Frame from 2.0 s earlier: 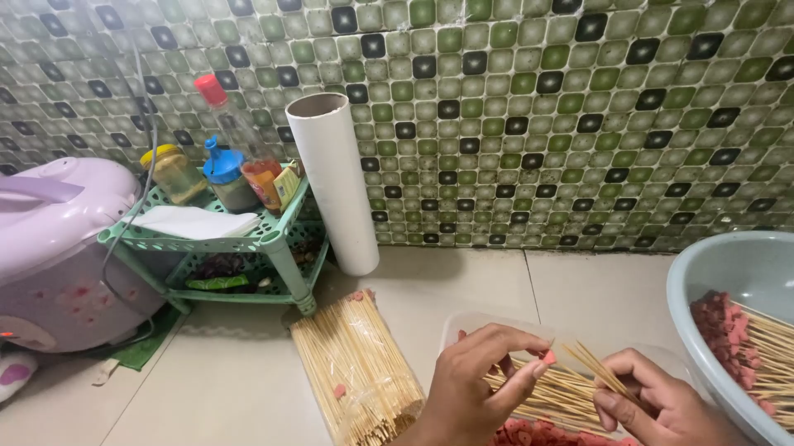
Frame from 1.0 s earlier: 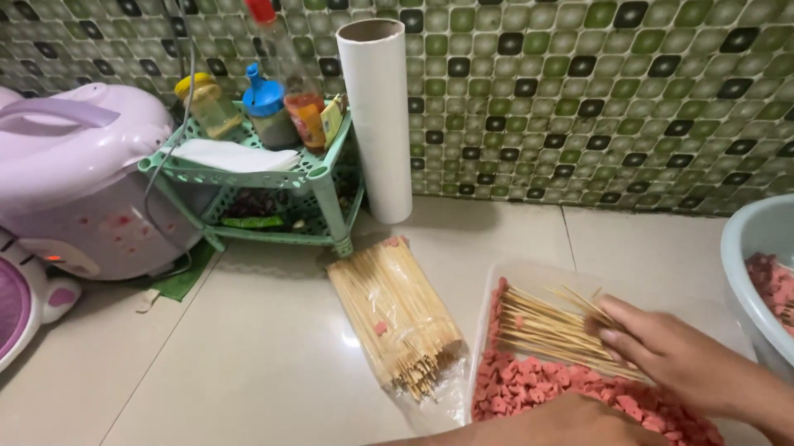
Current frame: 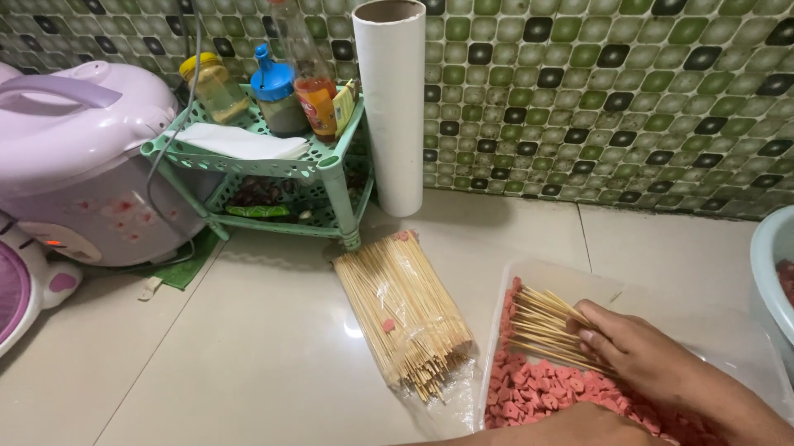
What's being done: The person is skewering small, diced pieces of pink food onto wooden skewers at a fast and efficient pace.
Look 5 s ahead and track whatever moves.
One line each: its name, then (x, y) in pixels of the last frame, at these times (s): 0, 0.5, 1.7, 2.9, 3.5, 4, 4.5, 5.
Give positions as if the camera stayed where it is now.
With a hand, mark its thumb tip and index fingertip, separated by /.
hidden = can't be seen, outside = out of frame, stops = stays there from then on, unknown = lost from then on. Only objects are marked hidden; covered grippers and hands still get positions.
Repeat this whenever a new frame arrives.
handful of wooden skewers: (576, 316) (578, 321) (644, 366) (633, 351) (642, 339) (656, 316) (663, 329) (662, 343)
left hand: outside outside outside outside outside (659, 417)/(679, 422) (616, 295)/(618, 287) (625, 299)/(629, 286)
right hand: (579, 336)/(584, 343) (587, 338)/(581, 348) (635, 373)/(618, 390) (629, 364)/(618, 388) (637, 358)/(615, 370) (667, 328)/(643, 353) (665, 341)/(634, 341) (660, 358)/(654, 358)

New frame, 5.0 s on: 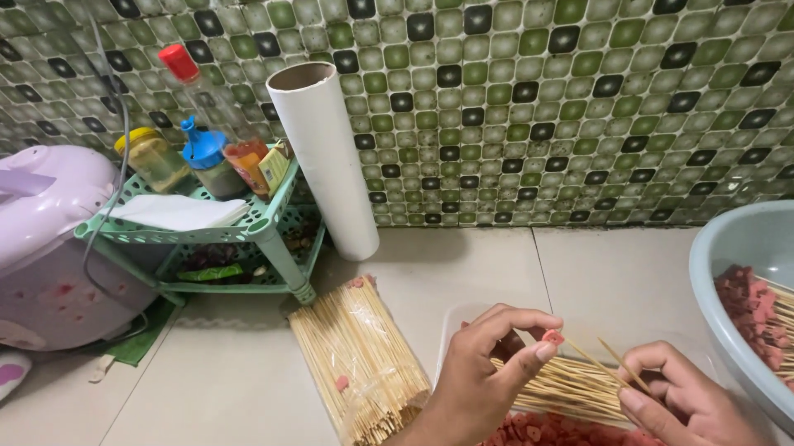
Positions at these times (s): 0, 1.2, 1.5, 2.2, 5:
handful of wooden skewers: (624, 370) (630, 376) (628, 378) (630, 379) (528, 333)
small pink food piece: (552, 337) (551, 340) (551, 343) (569, 345) hidden
left hand: (554, 343)/(561, 326) (557, 352)/(555, 331) (562, 355)/(555, 333) (568, 361)/(573, 338) unknown
right hand: (624, 388)/(618, 388) (617, 394)/(613, 392) (615, 396)/(612, 397) (621, 394)/(607, 393) (534, 346)/(530, 352)

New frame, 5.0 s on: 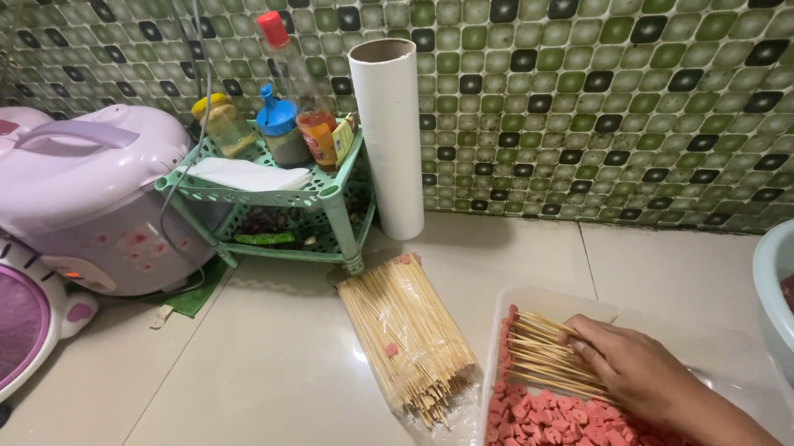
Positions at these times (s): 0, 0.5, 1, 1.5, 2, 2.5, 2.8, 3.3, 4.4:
handful of wooden skewers: (568, 331) (568, 328) (614, 313) (632, 403) (622, 393) (636, 395) stops
right hand: (574, 345)/(568, 351) (579, 338)/(570, 350) (630, 328)/(602, 339) (643, 420)/(615, 436) (642, 418)/(604, 413) (646, 411)/(610, 416) (644, 413)/(608, 408) (645, 415)/(606, 401) (642, 416)/(611, 400)

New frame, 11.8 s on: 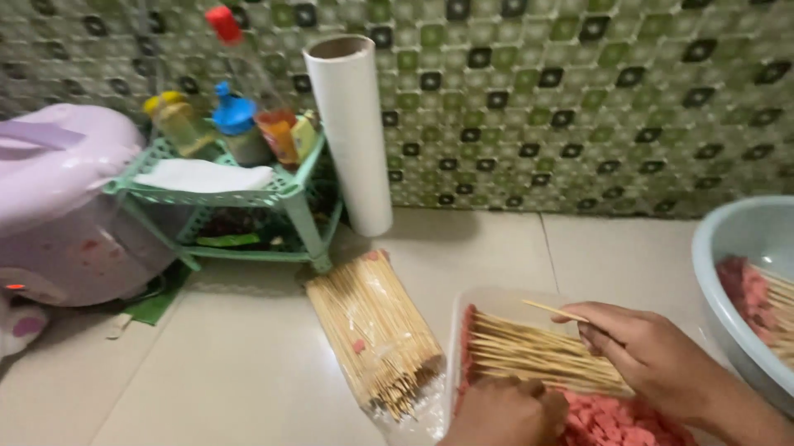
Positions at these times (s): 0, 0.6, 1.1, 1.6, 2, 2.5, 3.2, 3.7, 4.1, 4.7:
handful of wooden skewers: (564, 315) (581, 386) (588, 391) (588, 398) (590, 396) (595, 381) (604, 364) (613, 352) (608, 358) (603, 365)
small pink food piece: hidden hidden hidden hidden hidden hidden (601, 434) (535, 343) (534, 339) (540, 344)
left hand: (557, 432)/(543, 421) outside outside outside outside outside (598, 438)/(602, 433) (537, 348)/(532, 338) (536, 346)/(530, 339) (543, 353)/(534, 348)
right hand: (585, 337)/(555, 321) (594, 404)/(571, 411) (600, 404)/(573, 416) (596, 411)/(577, 423) (598, 409)/(577, 420) (600, 395)/(572, 402) (618, 376)/(584, 384) (622, 369)/(615, 364) unknown

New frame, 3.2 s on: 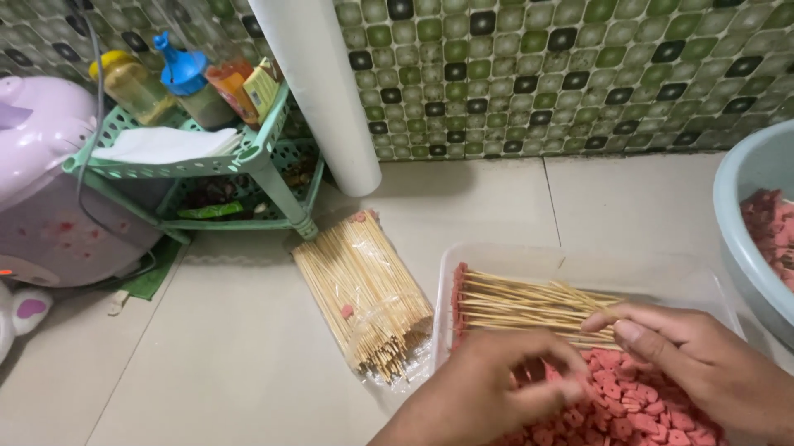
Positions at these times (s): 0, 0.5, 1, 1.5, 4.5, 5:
handful of wooden skewers: (602, 312) (614, 299) (609, 305) (604, 312) (537, 279) (536, 279)
small pink food piece: (587, 388) (521, 295) (521, 291) (526, 297) (470, 268) (472, 268)
left hand: (583, 392)/(588, 387) (522, 301)/(519, 290) (523, 299)/(517, 292) (529, 306)/(519, 301) unknown
right hand: (616, 325)/(581, 333) (623, 316)/(617, 311) unknown

